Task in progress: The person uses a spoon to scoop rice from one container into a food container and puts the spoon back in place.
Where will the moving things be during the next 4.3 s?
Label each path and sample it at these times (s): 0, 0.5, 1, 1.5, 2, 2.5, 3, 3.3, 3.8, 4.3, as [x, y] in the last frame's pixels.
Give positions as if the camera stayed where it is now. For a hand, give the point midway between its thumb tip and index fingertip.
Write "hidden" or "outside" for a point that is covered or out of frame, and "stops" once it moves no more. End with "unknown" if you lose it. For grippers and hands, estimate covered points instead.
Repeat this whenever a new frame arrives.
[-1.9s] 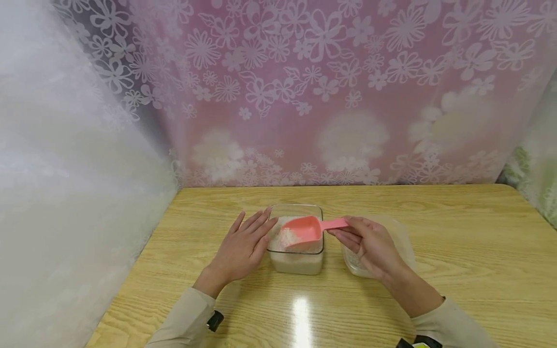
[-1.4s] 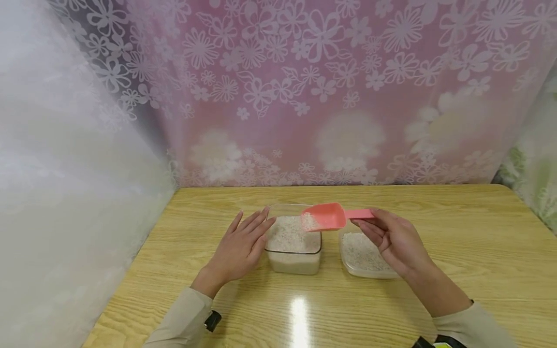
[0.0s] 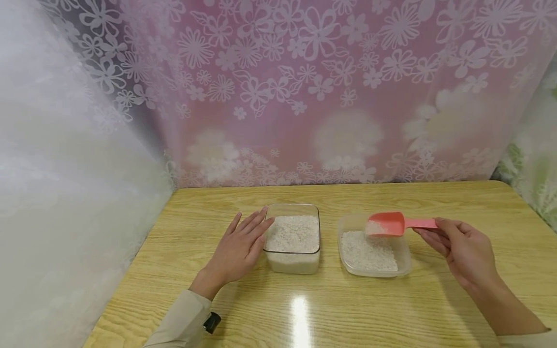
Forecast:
pink plastic scoop: [394, 224] [403, 226] [393, 233] [382, 239] [380, 233] [385, 219] [352, 212] [326, 221] [307, 230] [293, 236]
right hand: [439, 220] [448, 221] [438, 228] [419, 229] [417, 224] [429, 214] [401, 207] [367, 210] [338, 214] [320, 222]

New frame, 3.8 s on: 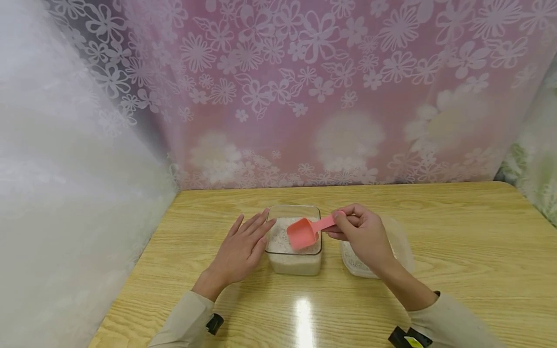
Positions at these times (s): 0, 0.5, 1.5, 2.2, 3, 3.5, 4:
pink plastic scoop: [308, 231] [294, 237] [305, 231] [337, 217] [385, 222] [382, 227] [384, 228]
right hand: [339, 215] [321, 223] [343, 222] [377, 212] [426, 221] stops

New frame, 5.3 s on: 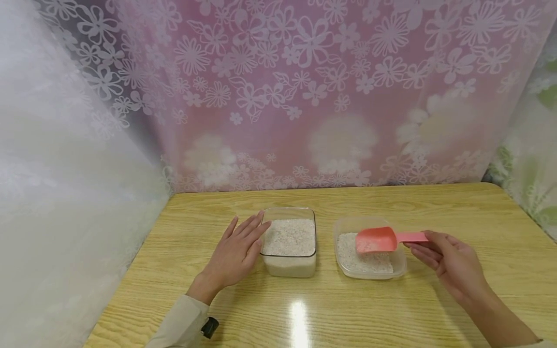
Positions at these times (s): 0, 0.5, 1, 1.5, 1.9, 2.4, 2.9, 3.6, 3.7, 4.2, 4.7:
pink plastic scoop: [386, 239] [377, 249] [377, 250] [383, 250] [390, 247] [383, 225] [354, 213] [306, 223] [305, 224] [303, 229] [303, 230]
right hand: [428, 233] [413, 236] [412, 236] [416, 237] [424, 234] [430, 217] [398, 209] [346, 213] [343, 214] [338, 216] [338, 218]

